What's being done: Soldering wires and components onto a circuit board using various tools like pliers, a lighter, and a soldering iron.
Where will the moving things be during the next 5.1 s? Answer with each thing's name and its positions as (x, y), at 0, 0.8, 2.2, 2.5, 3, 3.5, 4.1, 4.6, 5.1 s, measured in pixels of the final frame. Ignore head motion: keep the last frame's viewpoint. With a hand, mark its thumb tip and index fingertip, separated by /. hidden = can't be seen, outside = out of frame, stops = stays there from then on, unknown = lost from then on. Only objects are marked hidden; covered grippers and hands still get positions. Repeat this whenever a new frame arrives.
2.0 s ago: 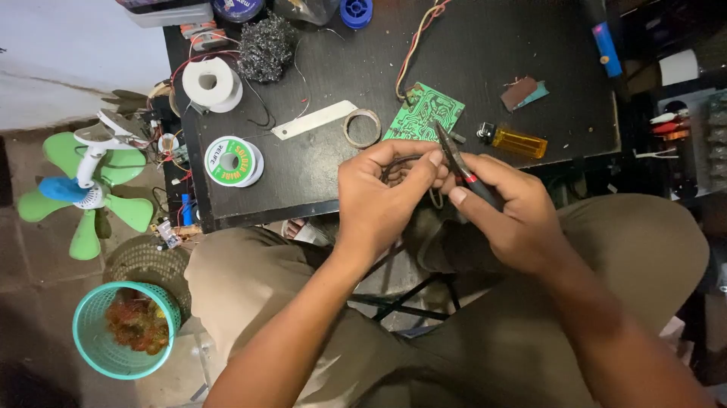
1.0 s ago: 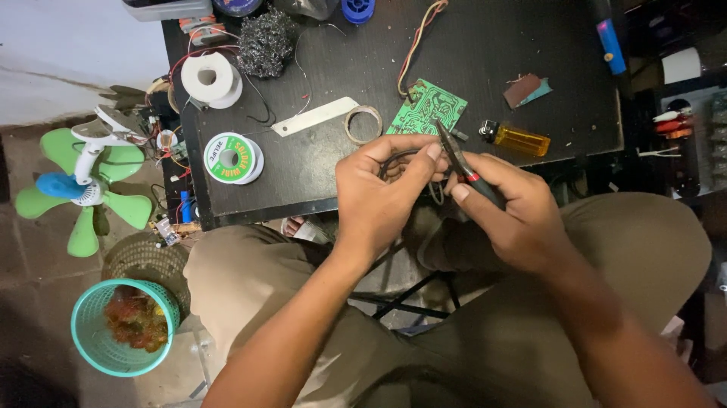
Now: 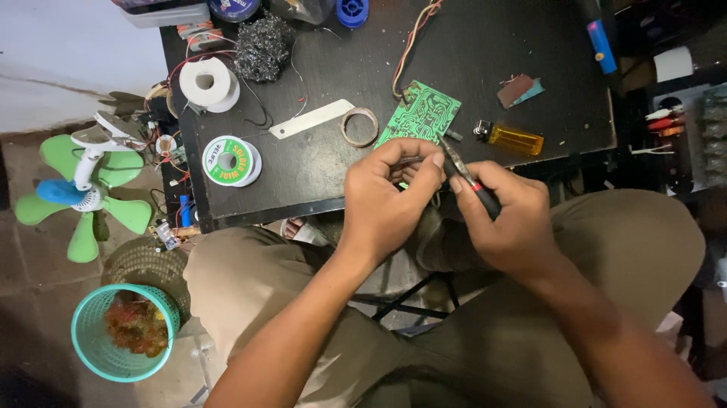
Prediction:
black-handled needle-nose pliers: (468, 178) (504, 152) (530, 88) (526, 80) (542, 92) stops
dark cable with blue sleeve: (415, 165) (415, 168) (374, 160) (384, 157) (418, 178) (427, 192) (430, 188) (434, 187) (425, 180)
left hand: (436, 157)/(439, 152) (429, 148)/(431, 142) (370, 138)/(378, 130) (380, 142)/(387, 135) (412, 154)/(413, 144) (430, 166)/(440, 177) (428, 164)/(439, 164) (434, 171)/(438, 158) (418, 161)/(426, 146)
right hand: (458, 173)/(452, 188) (490, 157)/(475, 173) (522, 108)/(546, 84) (524, 100)/(535, 84) (435, 161)/(434, 154) (449, 164)/(446, 174) (451, 163)/(450, 174) (457, 165)/(454, 178) (460, 165)/(456, 156)

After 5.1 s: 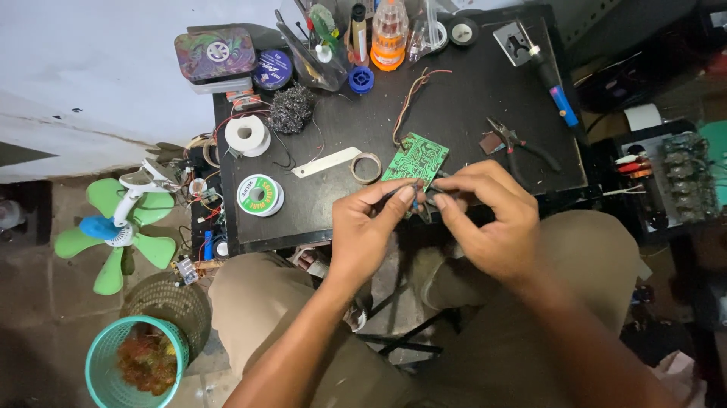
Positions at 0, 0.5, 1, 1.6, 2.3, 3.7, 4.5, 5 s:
dark cable with blue sleeve: (416, 204) (388, 188) (385, 216) (390, 217) (399, 216) (403, 213) stops
left hand: (410, 190)/(416, 179) (375, 178)/(386, 170) (368, 214)/(380, 201) (376, 217)/(387, 203) (386, 213)/(392, 191) (391, 210)/(394, 186) (399, 210)/(400, 185) (398, 209)/(396, 180)
right hand: (442, 192)/(438, 184) (422, 208)/(421, 194) (444, 194)/(440, 186) (441, 201)/(437, 192) (400, 218)/(397, 212) (405, 215)/(406, 214) (417, 205)/(413, 211) (416, 204)/(416, 206)

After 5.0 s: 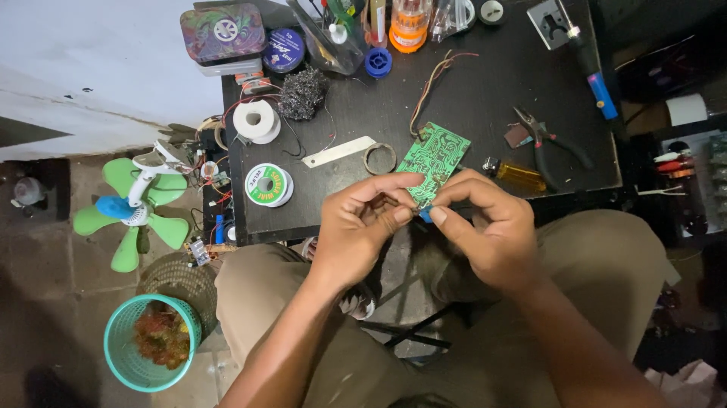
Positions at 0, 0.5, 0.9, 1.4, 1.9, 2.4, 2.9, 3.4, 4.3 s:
yellow lighter: (516, 175) (516, 175) (516, 175) (515, 176) (519, 171) (515, 184) (507, 195) (488, 199) (527, 199)
dark cable with blue sleeve: (425, 213) (425, 206) (435, 201) (436, 195) (424, 205) (423, 204) (428, 208) stops
left hand: (413, 209)/(412, 178) (419, 209)/(417, 188) (436, 204)/(436, 187) (443, 200)/(442, 183) (460, 198)/(460, 184) (455, 192)/(460, 182) (458, 194)/(467, 185) (460, 197)/(467, 185) (456, 197)/(462, 188)
right hand: (433, 206)/(433, 208) (429, 209)/(432, 205) (437, 206)/(439, 198) (506, 172)/(507, 166) (507, 173)/(517, 157) (525, 163)/(493, 175) (498, 175)/(487, 199) (485, 171)/(474, 211) (483, 192)/(489, 173)

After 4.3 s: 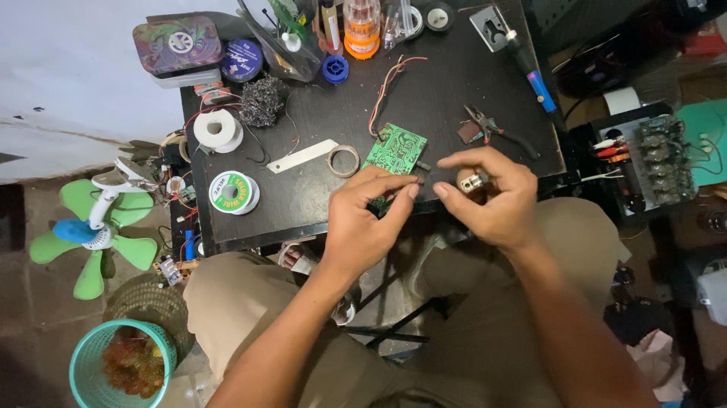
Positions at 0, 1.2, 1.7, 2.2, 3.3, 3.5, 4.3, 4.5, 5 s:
yellow lighter: (477, 185) (480, 195) (457, 192) (442, 193) (462, 207) (455, 208) (457, 175) stops
dark cable with blue sleeve: (383, 203) (371, 194) (382, 198) (387, 202) (389, 202) (390, 203) (364, 194) (358, 188) (359, 185)
left hand: (413, 188)/(417, 179) (395, 178)/(400, 174) (406, 181)/(411, 176) (415, 187)/(416, 183) (412, 187)/(414, 182) (417, 189)/(419, 185) (391, 180)/(395, 175) (381, 169)/(384, 163) (385, 168)/(389, 159)
right hand: (438, 182)/(442, 163) (464, 196)/(460, 187) (448, 165)/(440, 201) (440, 169)/(427, 205) (426, 183)/(426, 177) (423, 182)/(425, 186) (450, 184)/(457, 172) (449, 192)/(450, 175) (461, 153)/(471, 132)

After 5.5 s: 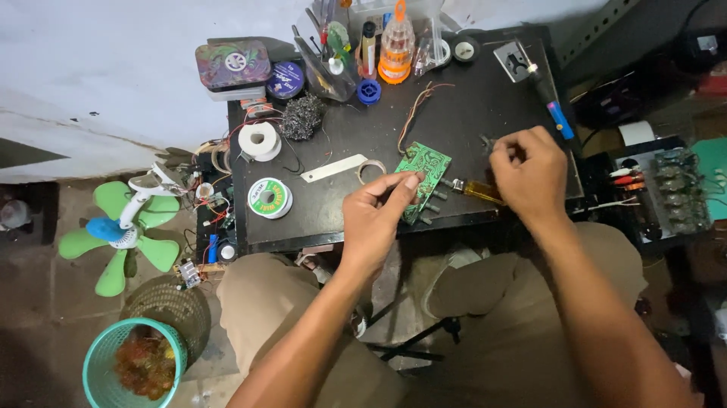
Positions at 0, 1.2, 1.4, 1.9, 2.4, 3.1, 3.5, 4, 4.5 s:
small piece of brown and teal sandpaper: (490, 146) (441, 171) (446, 165) (441, 177) (449, 167) (449, 179) (451, 165) (449, 167) (474, 174)
right hand: (506, 146)/(500, 148) (427, 171)/(426, 181) (438, 167)/(436, 175) (431, 175)/(431, 184) (441, 167)/(440, 176) (427, 176)/(433, 185) (445, 163)/(449, 176) (457, 165)/(453, 158) (441, 178)/(436, 165)

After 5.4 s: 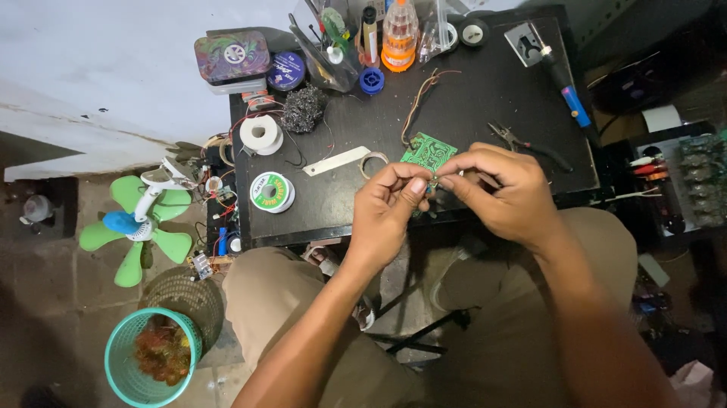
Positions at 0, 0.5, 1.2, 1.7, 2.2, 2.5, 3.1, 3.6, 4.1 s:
dark cable with blue sleeve: (428, 189) (407, 198) (413, 206) (416, 209) (416, 207) (416, 208) (416, 208) (395, 192) (379, 198)
left hand: (421, 178)/(428, 172) (435, 182)/(434, 170) (426, 182)/(428, 170) (430, 185)/(432, 172) (427, 183)/(430, 173) (424, 182)/(428, 172) (421, 180)/(422, 171) (404, 178)/(394, 154) (384, 185)/(368, 159)
right hand: (441, 175)/(439, 172) (442, 172)/(437, 170) (471, 149)/(447, 146) (432, 166)/(428, 157) (439, 151)/(433, 141) (439, 148)/(435, 140) (441, 147)/(437, 137) (485, 143)/(483, 132) (507, 161)/(508, 154)

